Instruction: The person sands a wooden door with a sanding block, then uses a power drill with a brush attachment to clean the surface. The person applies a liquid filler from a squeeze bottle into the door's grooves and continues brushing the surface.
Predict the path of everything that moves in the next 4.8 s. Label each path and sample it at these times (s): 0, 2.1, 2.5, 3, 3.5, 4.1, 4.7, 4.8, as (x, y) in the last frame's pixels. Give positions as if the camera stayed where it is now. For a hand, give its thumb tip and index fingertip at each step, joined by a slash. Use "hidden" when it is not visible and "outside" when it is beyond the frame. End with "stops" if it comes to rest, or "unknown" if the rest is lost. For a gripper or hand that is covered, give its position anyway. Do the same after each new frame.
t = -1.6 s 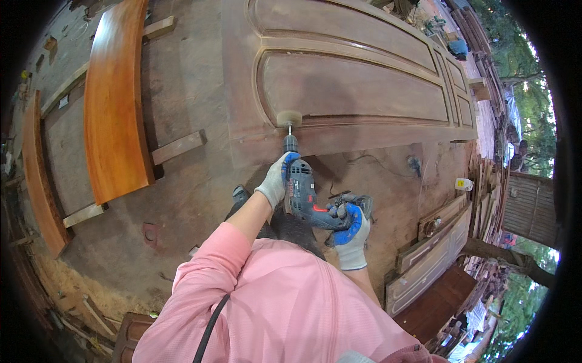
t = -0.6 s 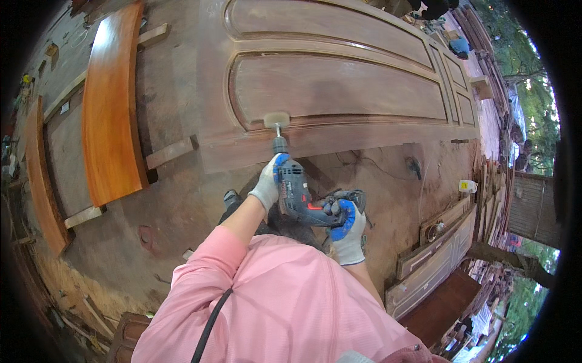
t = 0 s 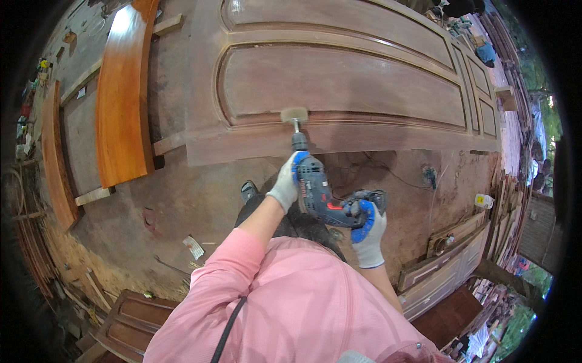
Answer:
dark blue power drill with brush attachment: (316, 191) (300, 204) (312, 197) (306, 197) (301, 191) (338, 199) (264, 204) (264, 206)
left hand: (302, 153)/(308, 158) (290, 174)/(296, 178) (304, 166)/(311, 171) (290, 164)/(299, 171) (288, 163)/(296, 169) (333, 170)/(337, 176) (249, 179)/(258, 183) (248, 182)/(257, 185)
right hand: (362, 203)/(360, 197) (335, 215)/(332, 210) (347, 211)/(345, 206) (343, 206)/(341, 200) (339, 196)/(334, 190) (367, 211)/(366, 205) (293, 209)/(288, 205) (293, 211)/(288, 207)

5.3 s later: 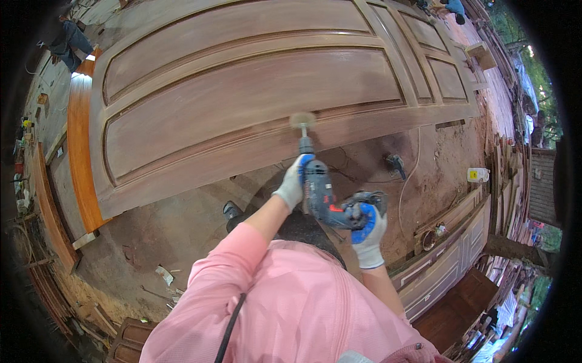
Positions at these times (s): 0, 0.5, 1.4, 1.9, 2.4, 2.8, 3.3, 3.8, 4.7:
dark blue power drill with brush attachment: (319, 191) (300, 197) (378, 177) (387, 173) (311, 192) (369, 174) (339, 175) (357, 172) (315, 183)
left hand: (307, 156)/(315, 162) (281, 164)/(288, 169) (363, 145)/(369, 153) (371, 145)/(377, 151) (286, 161)/(297, 165) (351, 142)/(358, 149) (314, 146)/(324, 151) (339, 139)/(350, 148) (296, 155)/(305, 159)
right hand: (363, 206)/(359, 200) (342, 208)/(339, 198) (413, 188)/(411, 180) (422, 183)/(419, 175) (359, 191)/(353, 186) (408, 182)/(404, 175) (381, 172)/(378, 166) (398, 175)/(396, 170) (357, 185)/(352, 179)

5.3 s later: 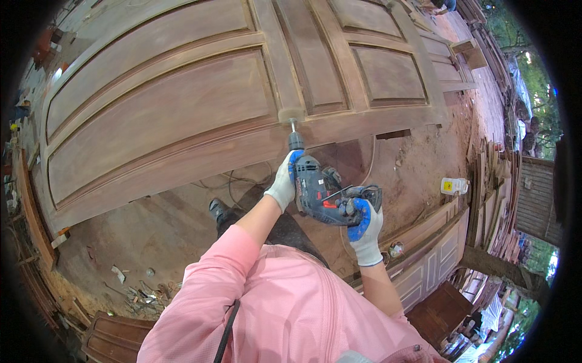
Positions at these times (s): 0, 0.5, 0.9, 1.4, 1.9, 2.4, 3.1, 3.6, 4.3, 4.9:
dark blue power drill with brush attachment: (312, 188) (322, 176) (316, 184) (285, 197) (290, 186) (331, 139) (338, 118) (327, 105) (305, 180) (273, 194)
left hand: (300, 150)/(307, 155) (301, 145)/(312, 150) (293, 149)/(305, 153) (269, 160)/(281, 167) (272, 150)/(284, 155) (294, 125)/(307, 123) (293, 117)/(306, 109) (289, 115)/(306, 103) (276, 153)/(289, 156) (276, 158)/(279, 166)
right hand: (359, 200)/(355, 192) (369, 183)/(364, 175) (364, 183)/(357, 176) (335, 204)/(328, 195) (343, 184)/(332, 173) (375, 113)/(361, 109) (359, 86)/(344, 82) (330, 62)/(319, 62) (355, 165)/(344, 160) (302, 220)/(302, 207)

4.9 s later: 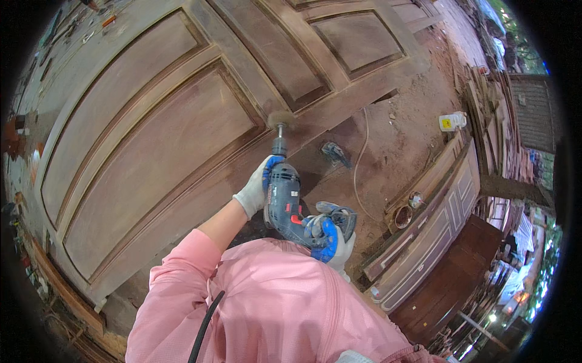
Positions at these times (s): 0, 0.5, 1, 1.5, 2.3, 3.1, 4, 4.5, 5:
dark blue power drill with brush attachment: (285, 200) (275, 199) (285, 200) (333, 209) (337, 218) (335, 219) (334, 224) (333, 218) (341, 172)
left hand: (275, 159)/(281, 166) (271, 158)/(285, 165) (280, 161)/(292, 168) (265, 139)/(268, 129) (259, 134)/(265, 130) (250, 139)/(251, 142) (286, 158)/(278, 154) (321, 186)/(332, 193) (320, 141)/(326, 143)
right hand: (321, 221)/(318, 208) (291, 231)/(292, 211) (318, 224)/(317, 206) (375, 234)/(378, 218) (379, 238)/(376, 233) (379, 238)/(379, 224) (378, 241)/(379, 229) (372, 242)/(374, 223) (385, 182)/(379, 169)

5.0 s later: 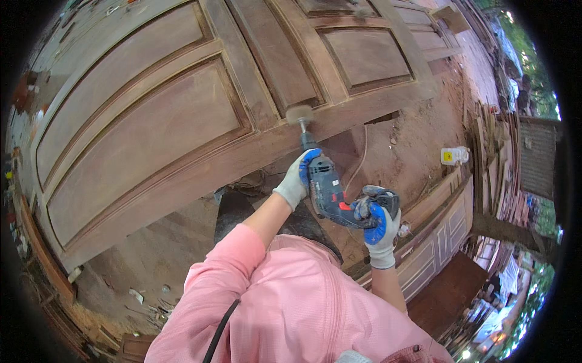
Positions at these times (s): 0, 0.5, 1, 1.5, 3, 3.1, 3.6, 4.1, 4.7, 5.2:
dark blue power drill with brush attachment: (326, 188) (335, 180) (318, 189) (327, 176) (358, 168) (367, 163) (354, 169) (358, 166) stops
left hand: (312, 151)/(318, 155) (309, 149)/(316, 150) (291, 159)/(298, 161) (296, 148)/(302, 149) (331, 138)/(340, 143) (342, 132)/(349, 138) (328, 137)/(336, 142) (333, 134)/(339, 139) (335, 133)/(342, 138) (339, 130)/(346, 137)
right hand: (372, 207)/(368, 192) (379, 193)/(373, 182) (363, 201)/(356, 191) (375, 172)/(365, 165) (404, 168)/(396, 160) (414, 165)/(408, 158) (399, 175)/(394, 167) (403, 171)/(397, 164) (404, 169)/(399, 163) (405, 168)/(401, 161)

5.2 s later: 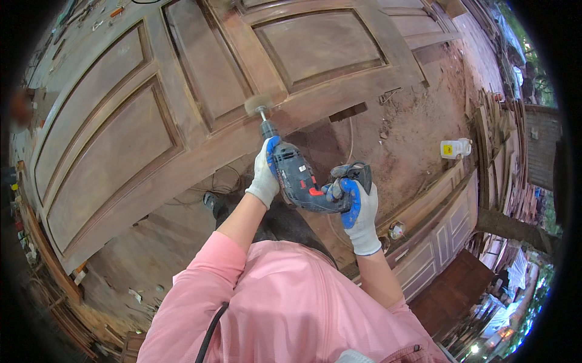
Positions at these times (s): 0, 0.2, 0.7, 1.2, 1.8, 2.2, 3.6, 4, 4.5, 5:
dark blue power drill with brush attachment: (295, 174) (318, 160) (317, 168) (330, 156) (305, 171) (298, 172) (257, 185) (260, 180) (264, 189) (272, 191)
left hand: (276, 134)/(286, 141) (296, 123)/(307, 130) (296, 128)/(307, 135) (303, 121)/(317, 128) (282, 133)/(297, 139) (278, 132)/(290, 139) (240, 150)/(251, 153) (237, 151)/(250, 153) (235, 160)/(248, 160) (245, 154)/(258, 158)
right hand: (351, 178)/(345, 170) (368, 170)/(363, 162) (371, 172)/(364, 165) (381, 161)/(374, 154) (362, 171)/(355, 164) (353, 175)/(347, 168) (304, 185)/(298, 180) (306, 178)/(299, 169) (311, 181)/(302, 175) (320, 191)/(314, 183)

